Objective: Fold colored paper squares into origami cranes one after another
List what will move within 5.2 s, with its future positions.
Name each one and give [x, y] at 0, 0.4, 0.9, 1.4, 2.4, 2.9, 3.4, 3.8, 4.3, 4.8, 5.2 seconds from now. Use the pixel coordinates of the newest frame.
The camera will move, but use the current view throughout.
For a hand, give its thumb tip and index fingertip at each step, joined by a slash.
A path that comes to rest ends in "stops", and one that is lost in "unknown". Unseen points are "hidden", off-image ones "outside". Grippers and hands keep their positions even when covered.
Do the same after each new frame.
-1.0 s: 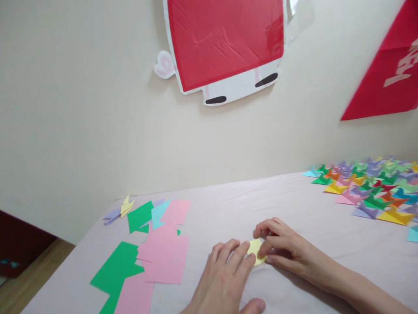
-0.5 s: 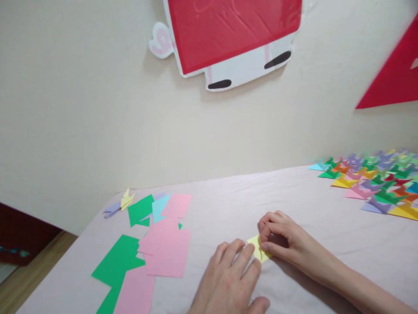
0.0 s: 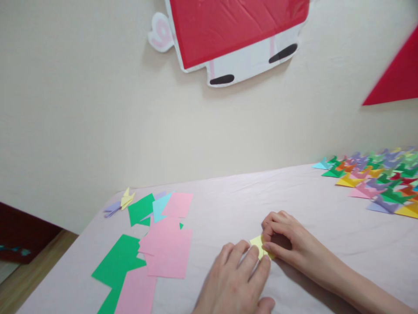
left hand: [276, 298]/[268, 259] [278, 298]/[266, 260] [277, 299]/[265, 261] [277, 300]/[266, 261] [282, 304]/[270, 267] [257, 260]/[261, 253] [254, 267]/[257, 263] [250, 256]/[255, 261] [249, 248]/[249, 255] [251, 266]/[254, 256] [248, 248]/[250, 256]
right hand: [263, 240]/[268, 248] [263, 240]/[267, 247] [267, 241]/[265, 241] [278, 247]/[265, 238] [278, 237]/[269, 234] [273, 258]/[267, 252] [270, 253]/[263, 258] [261, 249]/[263, 257] [262, 243]/[264, 254] stops

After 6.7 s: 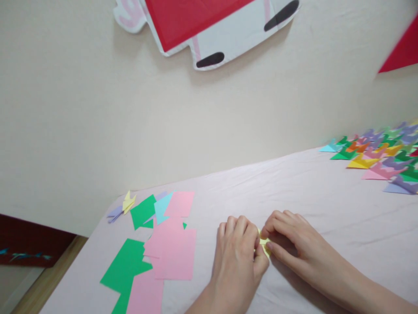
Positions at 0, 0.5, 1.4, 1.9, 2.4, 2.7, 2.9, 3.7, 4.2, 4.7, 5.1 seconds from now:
pale yellow partly folded origami paper: [263, 244] [265, 246] [261, 246] [259, 248] [260, 244] [260, 247] [263, 254] [262, 259] [246, 241] [263, 241] [261, 243]
left hand: [252, 246]/[259, 249] [251, 247]/[259, 249] [252, 253]/[260, 245] [251, 257]/[260, 244] [252, 254]/[261, 237] [252, 255]/[261, 244] [249, 252]/[260, 250] [263, 266]/[259, 255] [254, 245]/[249, 235] [242, 249]/[259, 247] [252, 264]/[262, 256]
right hand: [268, 239]/[267, 244] [273, 237]/[264, 244] [268, 244]/[263, 246] [268, 242]/[263, 246] [275, 240]/[263, 244] [274, 241]/[265, 239] [267, 244]/[264, 242] [277, 235]/[266, 232] [273, 256]/[266, 250] [274, 240]/[273, 251] [270, 245]/[276, 256]

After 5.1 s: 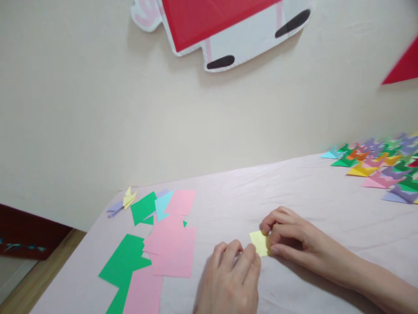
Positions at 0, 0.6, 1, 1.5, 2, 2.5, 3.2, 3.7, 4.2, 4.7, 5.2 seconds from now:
pale yellow partly folded origami paper: [261, 243] [262, 243] [259, 242] [259, 241] [259, 241] [258, 241] [259, 239] [261, 240] [262, 241] [262, 248] [267, 259]
left hand: [252, 264]/[262, 257] [253, 265]/[262, 255] [255, 267]/[263, 261] [261, 268]/[266, 254] [261, 267]/[267, 251] [261, 269]/[267, 250] [263, 266]/[266, 248] [265, 272]/[265, 251] [258, 271]/[264, 258] [255, 276]/[265, 240] [263, 270]/[271, 257]
right hand: [269, 246]/[275, 256] [270, 247]/[273, 254] [267, 235]/[270, 246] [266, 234]/[269, 244] [265, 234]/[268, 243] [265, 234]/[266, 242] [270, 240]/[263, 240] [268, 243]/[262, 240] [282, 238]/[264, 234] [270, 238]/[263, 233] [270, 240]/[269, 244]

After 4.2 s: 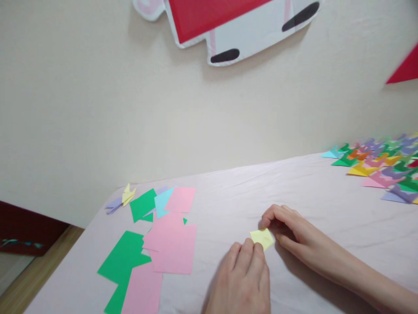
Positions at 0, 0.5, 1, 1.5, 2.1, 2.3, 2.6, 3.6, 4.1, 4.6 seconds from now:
pale yellow partly folded origami paper: [263, 239] [262, 246] [267, 257] [265, 255] [257, 242] stops
left hand: [259, 268]/[265, 256] [255, 273]/[266, 238] [263, 267]/[271, 255] [268, 266]/[269, 255] [253, 246]/[256, 253] [249, 243]/[251, 251] [252, 244]/[254, 251] [245, 243]/[252, 248] [247, 242]/[254, 248] [245, 241]/[256, 241]
right hand: [282, 236]/[265, 232] [271, 236]/[264, 231] [271, 238]/[270, 241] [271, 260]/[270, 262] [265, 246]/[267, 252] [262, 240]/[267, 250] [263, 240]/[269, 250] [268, 235]/[262, 244] [269, 242]/[263, 245] [271, 239]/[263, 245]

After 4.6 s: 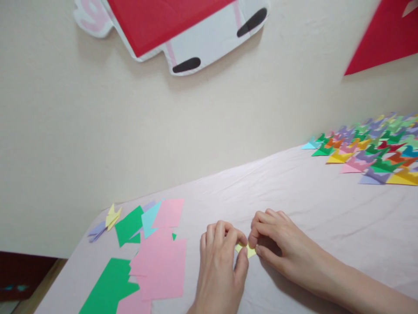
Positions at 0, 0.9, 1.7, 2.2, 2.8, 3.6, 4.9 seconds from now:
pale yellow partly folded origami paper: [247, 250] [246, 251] [247, 251] [249, 251] [248, 249] [248, 250] [249, 240]
left hand: [236, 249]/[246, 248] [233, 259]/[247, 251] [235, 260]/[245, 251] [232, 257]/[245, 252] [236, 257]/[247, 249] [246, 249]/[246, 254] [242, 246]/[243, 249]
right hand: [261, 244]/[253, 251] [265, 245]/[252, 251] [265, 246]/[252, 248] [273, 252]/[254, 249] [257, 254]/[250, 251] [250, 246]/[257, 254] [252, 239]/[259, 247]

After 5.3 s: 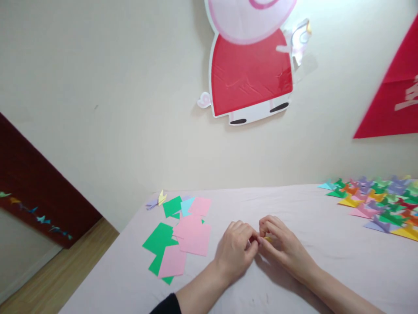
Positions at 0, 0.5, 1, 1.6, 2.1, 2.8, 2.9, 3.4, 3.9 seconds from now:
pale yellow partly folded origami paper: [264, 239] [257, 236] [255, 242] stops
left hand: [254, 241]/[258, 243] [250, 232]/[251, 237] [247, 238]/[251, 237] [251, 246]/[257, 242] [255, 238]/[254, 239] [257, 237]/[254, 237] [258, 239]/[255, 237] [257, 234]/[255, 236] [252, 233]/[255, 236]
right hand: [259, 235]/[263, 242] [262, 231]/[266, 239] [261, 236]/[260, 238] [265, 241]/[263, 247] [268, 238]/[263, 242] [260, 232]/[262, 240] [260, 232]/[262, 241] [261, 234]/[262, 238] [262, 237]/[259, 236]

